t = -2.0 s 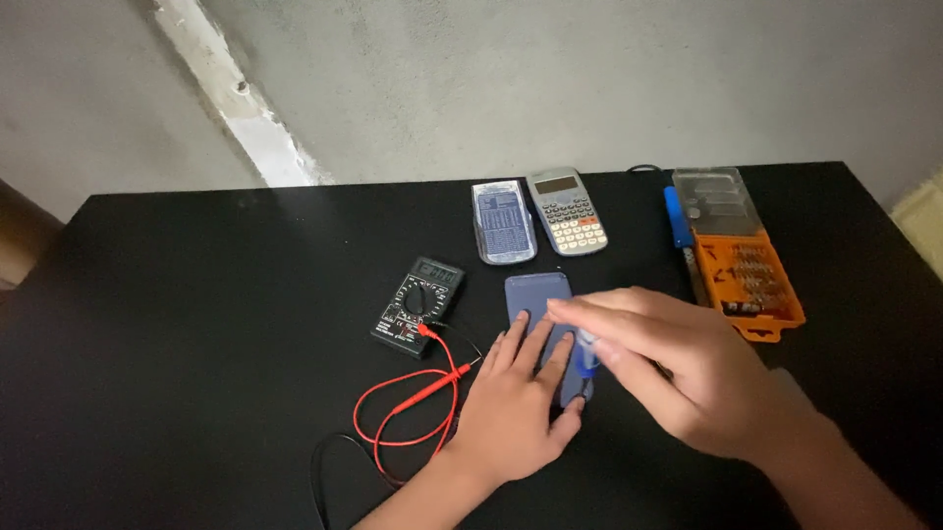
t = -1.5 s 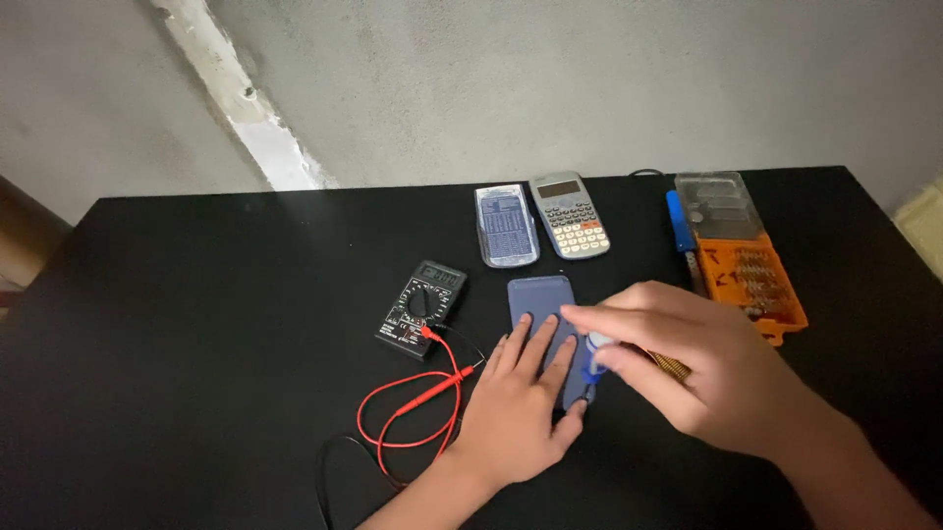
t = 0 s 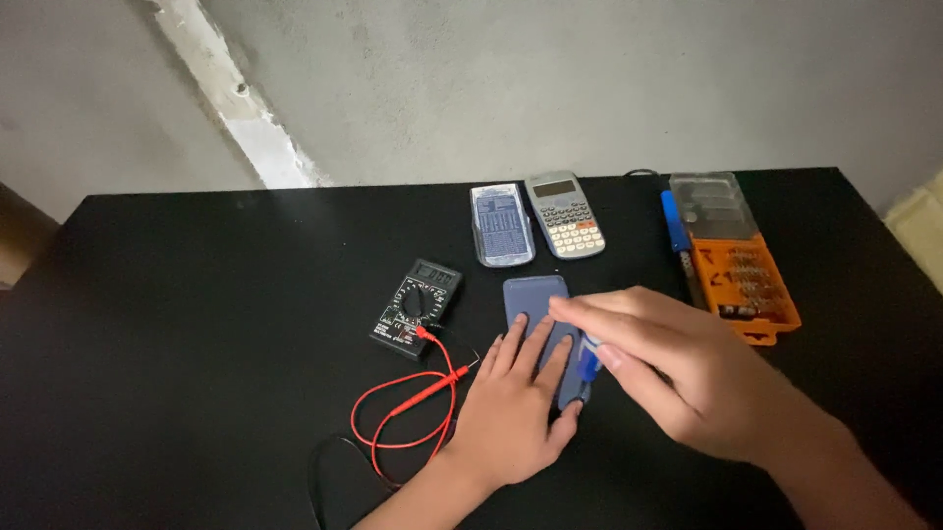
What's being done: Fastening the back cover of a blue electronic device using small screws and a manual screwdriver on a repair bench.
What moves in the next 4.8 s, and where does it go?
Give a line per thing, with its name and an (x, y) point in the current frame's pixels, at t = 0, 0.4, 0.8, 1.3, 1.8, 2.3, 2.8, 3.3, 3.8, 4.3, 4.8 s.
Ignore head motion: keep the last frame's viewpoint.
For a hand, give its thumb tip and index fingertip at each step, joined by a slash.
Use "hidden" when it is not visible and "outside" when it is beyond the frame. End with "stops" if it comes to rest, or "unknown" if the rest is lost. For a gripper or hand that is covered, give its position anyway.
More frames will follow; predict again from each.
right hand: (602, 355)/(558, 306) (591, 361)/(554, 314) (585, 364)/(556, 321) (568, 369)/(563, 326) (599, 358)/(562, 324) (610, 353)/(560, 322) (598, 360)/(561, 310) (590, 360)/(560, 315) (597, 359)/(556, 312) (598, 358)/(559, 301) (584, 354)/(556, 313)

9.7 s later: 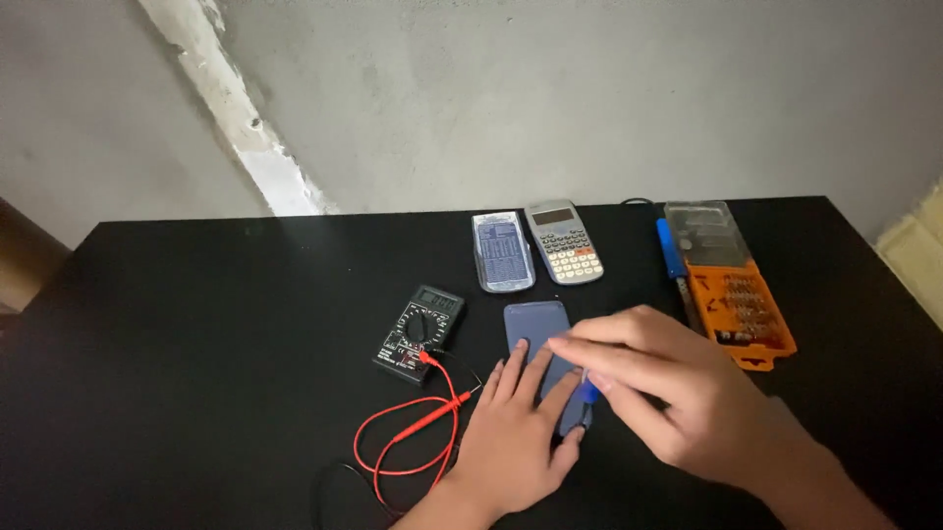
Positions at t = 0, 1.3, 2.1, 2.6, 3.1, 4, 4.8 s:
blue and gray screwdriver: (591, 389) (602, 378) (607, 382) (611, 388) (593, 376) (588, 391) (598, 381)
right hand: (594, 375)/(557, 333) (592, 382)/(564, 330) (590, 391)/(577, 351) (582, 405)/(621, 379) (602, 370)/(570, 339) (594, 374)/(558, 348) (593, 391)/(569, 347)

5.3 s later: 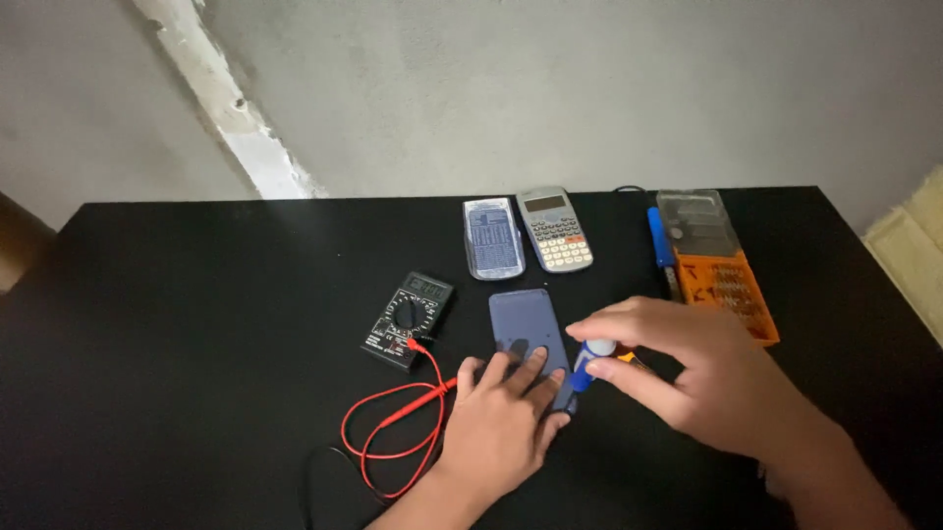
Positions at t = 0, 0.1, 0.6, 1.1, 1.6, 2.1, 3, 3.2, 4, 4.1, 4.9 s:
blue and gray screwdriver: (589, 362) (591, 359) (574, 370) (576, 362) (570, 362) (585, 370) (576, 354) (576, 361) (581, 365) (573, 371) (569, 372)
left hand: (563, 420)/(557, 375) (562, 421)/(556, 384) (563, 420)/(555, 379) (561, 421)/(551, 393) (561, 423)/(553, 387) (562, 427)/(554, 386) (562, 428)/(554, 388) (562, 426)/(552, 385) (560, 429)/(553, 381) (561, 428)/(554, 381) (561, 426)/(550, 389)
right hand: (592, 371)/(570, 333) (588, 377)/(568, 335) (583, 372)/(550, 339) (548, 370)/(552, 333) (560, 370)/(553, 337) (568, 377)/(557, 344) (582, 344)/(555, 312) (567, 360)/(552, 322) (561, 368)/(550, 338) (574, 365)/(545, 342) (573, 367)/(547, 338)

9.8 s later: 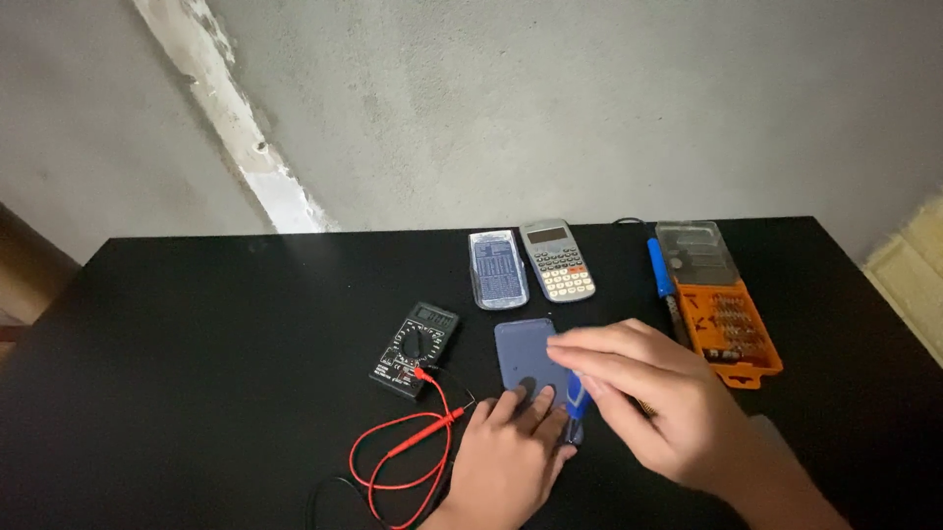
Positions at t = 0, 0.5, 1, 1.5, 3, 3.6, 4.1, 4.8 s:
blue and gray screwdriver: (578, 393) (581, 399) (575, 402) (575, 402) (574, 404) (576, 402) (567, 409) (571, 411)
right hand: (587, 379)/(553, 354) (570, 396)/(557, 359) (575, 394)/(548, 352) (583, 387)/(549, 358) (578, 386)/(553, 359) (574, 403)/(554, 365) (577, 410)/(543, 372) (583, 401)/(545, 365)

